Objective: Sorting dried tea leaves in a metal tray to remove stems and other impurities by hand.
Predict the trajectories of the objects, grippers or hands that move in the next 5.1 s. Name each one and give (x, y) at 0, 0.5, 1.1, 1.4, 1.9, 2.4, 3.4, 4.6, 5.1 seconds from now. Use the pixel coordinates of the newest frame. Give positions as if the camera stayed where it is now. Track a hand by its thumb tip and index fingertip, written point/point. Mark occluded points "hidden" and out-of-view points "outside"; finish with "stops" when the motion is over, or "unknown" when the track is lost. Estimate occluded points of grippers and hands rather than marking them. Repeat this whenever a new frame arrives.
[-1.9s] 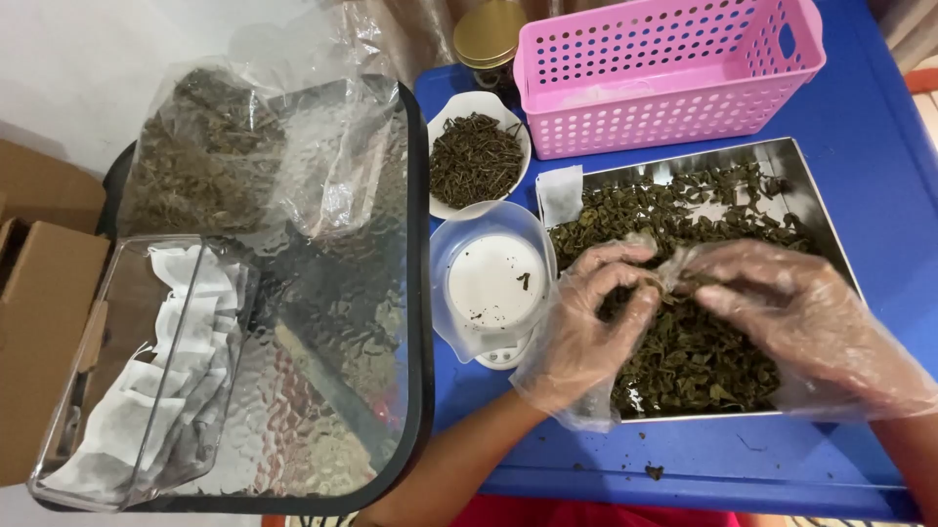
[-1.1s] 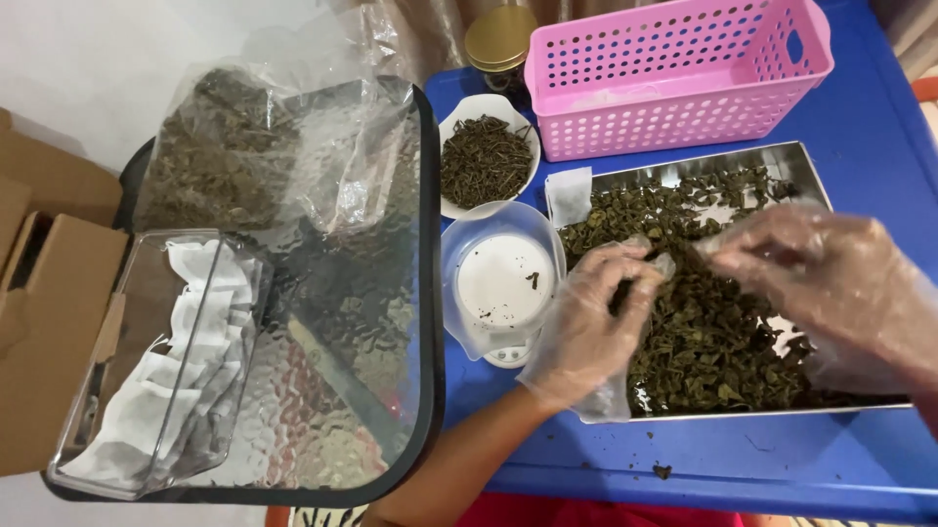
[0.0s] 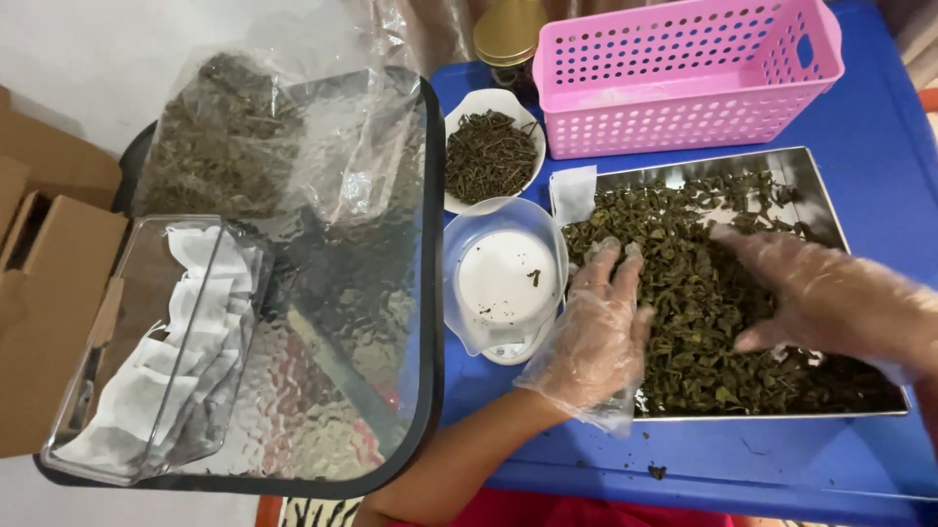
dried green tea leaves: (701, 300) (685, 293) (688, 276) (673, 277) (680, 273) (698, 303) stops
left hand: (644, 306)/(637, 254) (646, 326)/(641, 255) (672, 303)/(636, 241) (654, 289)/(620, 235) (655, 286)/(637, 233) (661, 310)/(657, 250) (652, 306)/(645, 256) (650, 303)/(658, 261) (637, 313)/(647, 275)
right hand: (737, 351)/(716, 222) (711, 339)/(686, 250) (725, 325)/(695, 244) (730, 291)/(697, 243) (708, 322)/(659, 318) (757, 262)/(725, 246) (804, 268)/(726, 283) (759, 247)/(733, 232) (738, 281)/(727, 246)

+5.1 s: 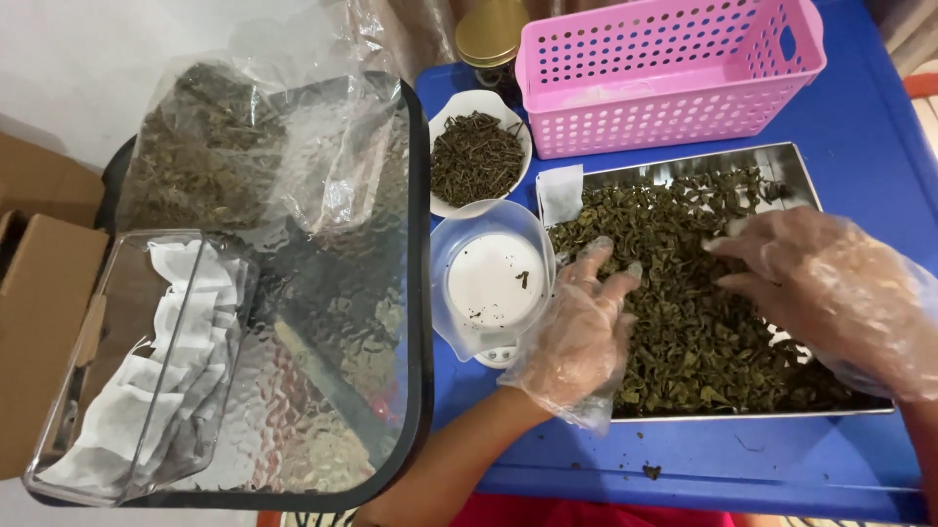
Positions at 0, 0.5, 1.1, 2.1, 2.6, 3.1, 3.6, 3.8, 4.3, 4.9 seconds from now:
dried green tea leaves: (686, 300) (696, 310) (696, 310) (682, 285) (681, 271) (678, 268) (678, 290) (678, 292) (686, 271) (686, 299)
left hand: (628, 313)/(638, 274) (644, 293)/(650, 262) (646, 310)/(659, 273) (662, 317)/(652, 259) (640, 285)/(626, 247) (632, 275)/(602, 236) (650, 288)/(657, 241) (655, 291)/(666, 243) (619, 267)/(654, 241) (613, 268)/(638, 229)
right hand: (729, 278)/(717, 243) (734, 263)/(771, 203) (520, 138)/(498, 110) (730, 320)/(681, 270) (753, 335)/(695, 266) (719, 259)/(698, 230) (751, 281)/(696, 249) (694, 333)/(660, 306) (716, 322)/(627, 314) (703, 315)/(663, 294)

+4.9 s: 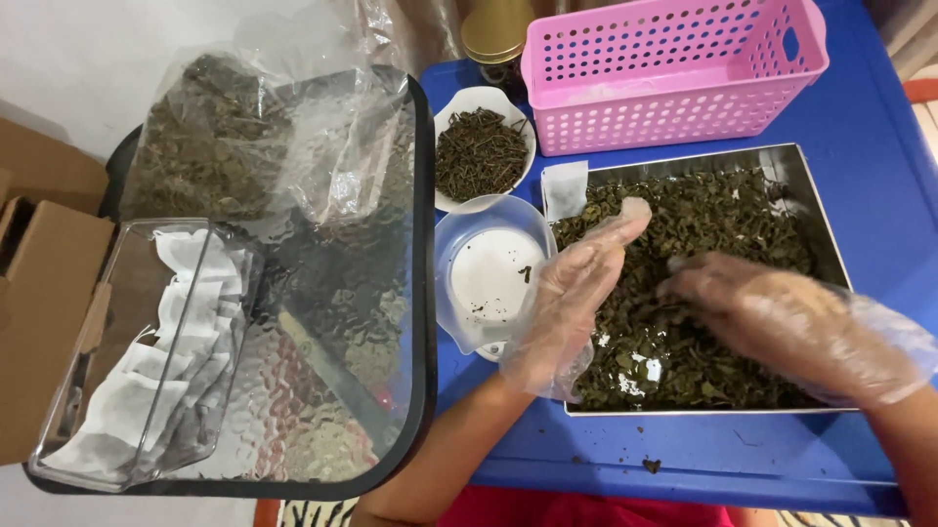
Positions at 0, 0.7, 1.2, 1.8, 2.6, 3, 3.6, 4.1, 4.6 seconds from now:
dried green tea leaves: (686, 293) (688, 277) (709, 276) (707, 272) (699, 276) (700, 278) (700, 276) (701, 265) (689, 297)
left hand: (615, 260)/(639, 222) (604, 257)/(619, 217) (645, 268)/(652, 231) (662, 292)/(664, 260) (679, 307)/(670, 258) (680, 316)/(673, 275) (667, 298)/(675, 278) (661, 291)/(661, 287) (666, 297)/(665, 299)
right hand: (703, 309)/(662, 289) (684, 322)/(635, 297) (717, 256)/(702, 240) (731, 244)/(681, 241) (719, 269)/(676, 247) (713, 271)/(669, 247) (713, 267)/(667, 246) (731, 341)/(692, 230) (685, 313)/(696, 291)

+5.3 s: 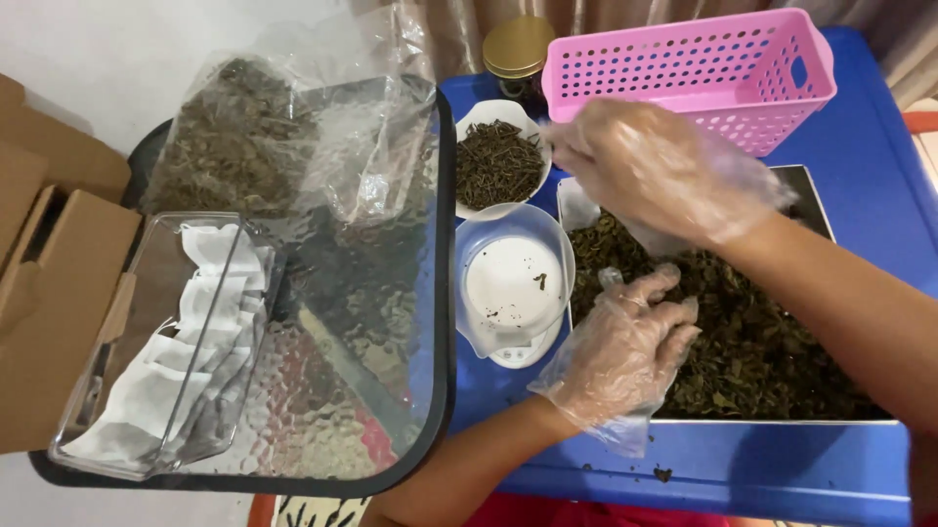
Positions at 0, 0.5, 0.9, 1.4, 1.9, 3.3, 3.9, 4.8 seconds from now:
dried green tea leaves: (730, 322) (730, 322) (715, 309) (722, 288) (728, 284) (721, 317) (741, 325) (752, 257)
left hand: (683, 329)/(694, 315) (611, 265)/(625, 251) (605, 261)/(618, 242) (637, 267)/(645, 249) (688, 309)/(680, 273) (616, 258)/(619, 235) (615, 256)/(618, 237) (624, 261)/(622, 238)
right hand: (578, 169)/(608, 179) (692, 294)/(626, 276) (669, 310)/(632, 306) (715, 290)/(695, 277) (715, 284)/(706, 275) (658, 306)/(629, 264) (628, 354)/(593, 250) (748, 231)/(694, 229)

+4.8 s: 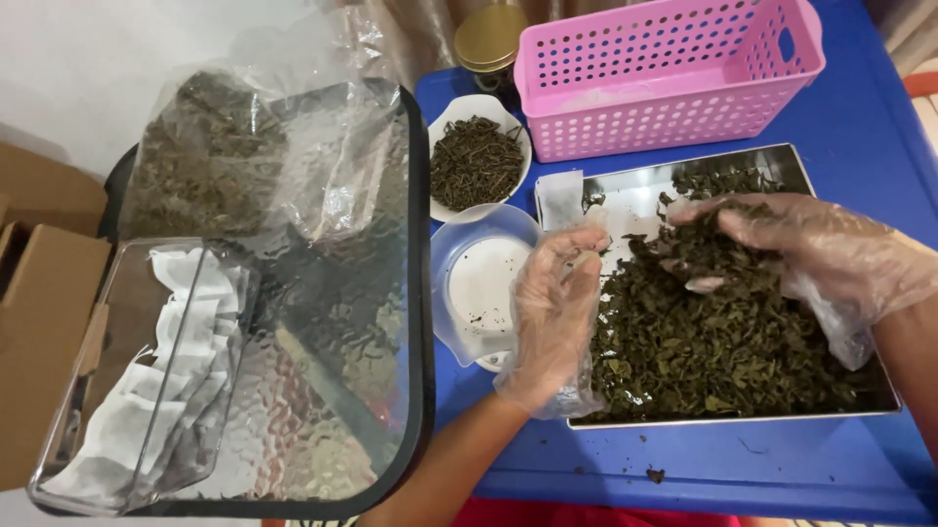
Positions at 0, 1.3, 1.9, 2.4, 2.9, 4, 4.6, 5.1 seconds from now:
dried green tea leaves: (712, 263) (705, 266) (684, 271) (676, 274) (714, 260) (705, 274) (706, 320) (709, 313)
thin tea stem: hidden hidden hidden hidden (653, 290) (655, 289) (624, 272) (623, 270)
left hand: (594, 263)/(594, 238) (648, 289)/(647, 267) (686, 323)/(658, 296) (673, 309)/(655, 304) (663, 306)/(651, 304) (661, 303)/(653, 305) (631, 286)/(624, 292) (632, 288)/(628, 295)
right hand: (727, 222)/(674, 221) (722, 225)/(701, 211) (703, 240)/(698, 241) (689, 253)/(648, 252) (717, 243)/(658, 222) (758, 247)/(666, 225) (757, 278)/(687, 265) (655, 267)/(678, 275)

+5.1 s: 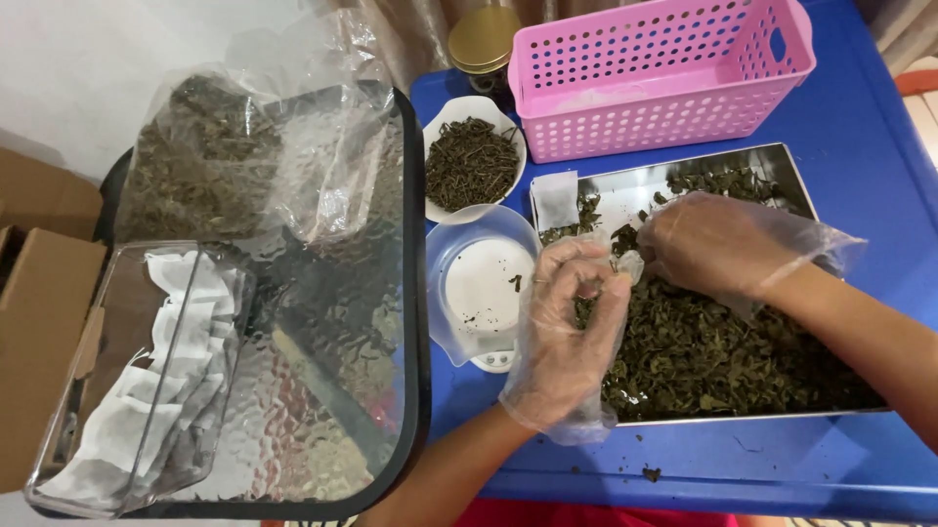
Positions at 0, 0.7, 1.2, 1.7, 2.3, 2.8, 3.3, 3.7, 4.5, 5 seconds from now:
dried green tea leaves: (703, 310) (706, 299) (705, 311) (710, 300) (714, 289) (697, 296) (694, 298) (697, 306) (701, 316) (701, 316)
thin tea stem: (617, 268) (636, 272) (633, 272) (627, 271) (631, 271) (623, 265) (617, 262) (624, 264) (654, 284) (607, 204)
left hand: (625, 285)/(622, 292) (639, 291)/(641, 292) (638, 290)/(637, 297) (634, 287)/(632, 288) (635, 290)/(632, 297) (630, 282)/(628, 294) (625, 281)/(625, 285) (631, 282)/(631, 284) (650, 304)/(656, 313) (658, 318)/(656, 322)
right hand: (650, 265)/(672, 273) (701, 265)/(696, 274) (704, 251)/(688, 246) (716, 231)/(692, 211) (724, 239)/(706, 229) (716, 376)/(646, 294) (735, 275)/(688, 220) (724, 281)/(661, 253) (678, 309)/(652, 277) (624, 211)/(640, 206)

